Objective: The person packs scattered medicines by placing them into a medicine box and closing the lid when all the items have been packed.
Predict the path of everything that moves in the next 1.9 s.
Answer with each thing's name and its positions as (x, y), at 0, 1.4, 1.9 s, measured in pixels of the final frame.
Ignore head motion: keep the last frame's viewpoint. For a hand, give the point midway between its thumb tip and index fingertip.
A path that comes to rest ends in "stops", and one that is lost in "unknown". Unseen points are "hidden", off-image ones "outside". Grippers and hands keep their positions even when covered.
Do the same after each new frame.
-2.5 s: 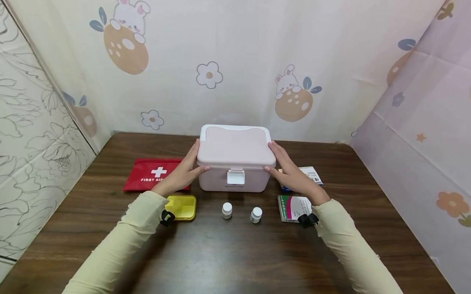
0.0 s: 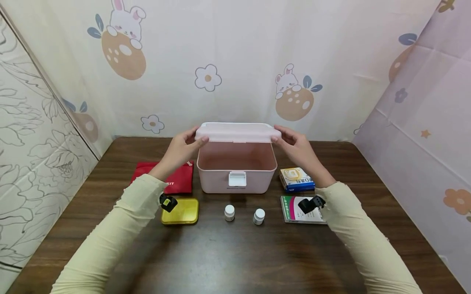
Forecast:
left hand: (210, 131) (206, 118) (206, 115)
right hand: (281, 131) (286, 110) (286, 106)

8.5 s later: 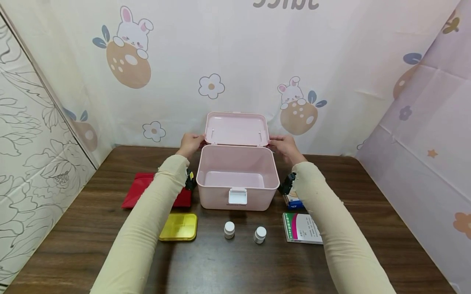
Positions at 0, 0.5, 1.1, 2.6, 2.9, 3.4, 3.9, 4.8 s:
red first aid pouch: (141, 189) (141, 189) (141, 189) (141, 189) (141, 189) (141, 189) (159, 190) (161, 188)
left hand: (212, 138) (212, 139) (213, 141) (207, 143) (191, 147) (146, 172) (137, 187) (143, 184)
right hand: (276, 140) (275, 141) (275, 144) (278, 156) (279, 156) (280, 152) (282, 155) (282, 157)

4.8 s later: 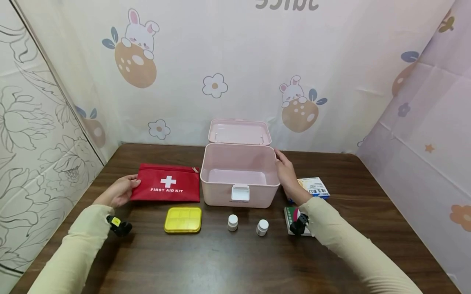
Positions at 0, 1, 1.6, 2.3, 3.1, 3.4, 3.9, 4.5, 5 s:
red first aid pouch: (167, 184) (158, 153) (191, 148) (226, 158) (240, 165) (243, 166) (244, 167) (243, 171) (242, 173)
left hand: (150, 180) (134, 147) (169, 140) (204, 147) (222, 155) (225, 157) (228, 158) (233, 165) (229, 168)

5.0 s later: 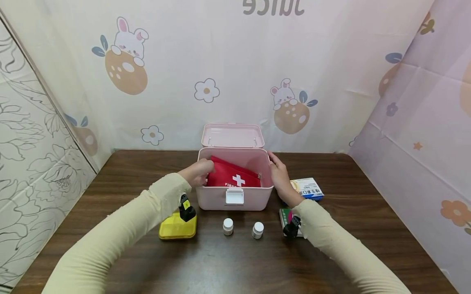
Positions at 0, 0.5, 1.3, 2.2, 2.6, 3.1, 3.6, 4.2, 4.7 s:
yellow pill case: (178, 225) (178, 225) (178, 225) (178, 225) (178, 225) (179, 225) (181, 226) (189, 199) (215, 172)
left hand: (222, 171) (225, 168) (224, 164) (189, 173) (189, 215) (189, 226) (190, 227) (200, 201) (227, 175)

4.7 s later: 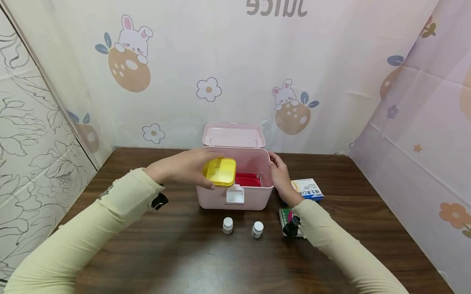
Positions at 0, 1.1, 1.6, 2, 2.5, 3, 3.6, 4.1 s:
yellow pill case: (216, 171) (248, 157) (251, 165) (252, 172) (252, 177) stops
left hand: (228, 173) (257, 161) (267, 169) (263, 175) (259, 180) (259, 180) (269, 165) (261, 189)

